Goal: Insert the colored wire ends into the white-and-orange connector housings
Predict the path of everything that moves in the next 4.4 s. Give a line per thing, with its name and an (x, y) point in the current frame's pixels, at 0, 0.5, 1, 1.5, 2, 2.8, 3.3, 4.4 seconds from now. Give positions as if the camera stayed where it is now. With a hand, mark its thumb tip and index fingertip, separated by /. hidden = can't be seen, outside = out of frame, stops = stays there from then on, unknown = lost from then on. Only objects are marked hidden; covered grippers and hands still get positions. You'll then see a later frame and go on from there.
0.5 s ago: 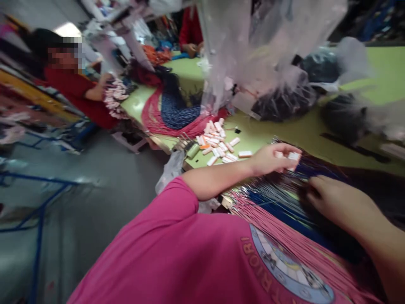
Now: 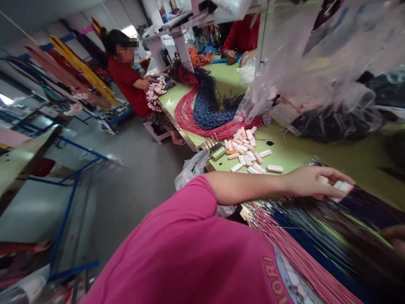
white-and-orange connector housings: (340, 187) (345, 199) (346, 205) (345, 206) (341, 205) (343, 201) (340, 201) (346, 213)
thin colored wire: hidden hidden (362, 212) (352, 211) (341, 212) (351, 208) (345, 208) (355, 228)
left hand: (353, 202)/(353, 188) (355, 210)/(356, 201) (366, 215)/(353, 196) (367, 219)/(354, 198) (355, 223)/(347, 204) (361, 214)/(353, 195) (346, 216)/(348, 201) (360, 228)/(356, 207)

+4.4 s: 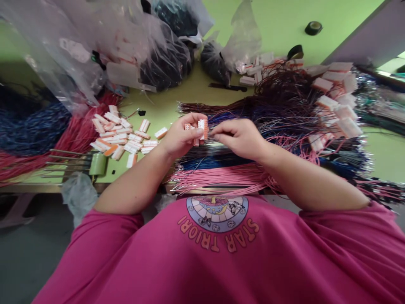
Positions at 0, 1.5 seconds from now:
right hand: (213, 139)/(206, 143) (221, 132)/(218, 139)

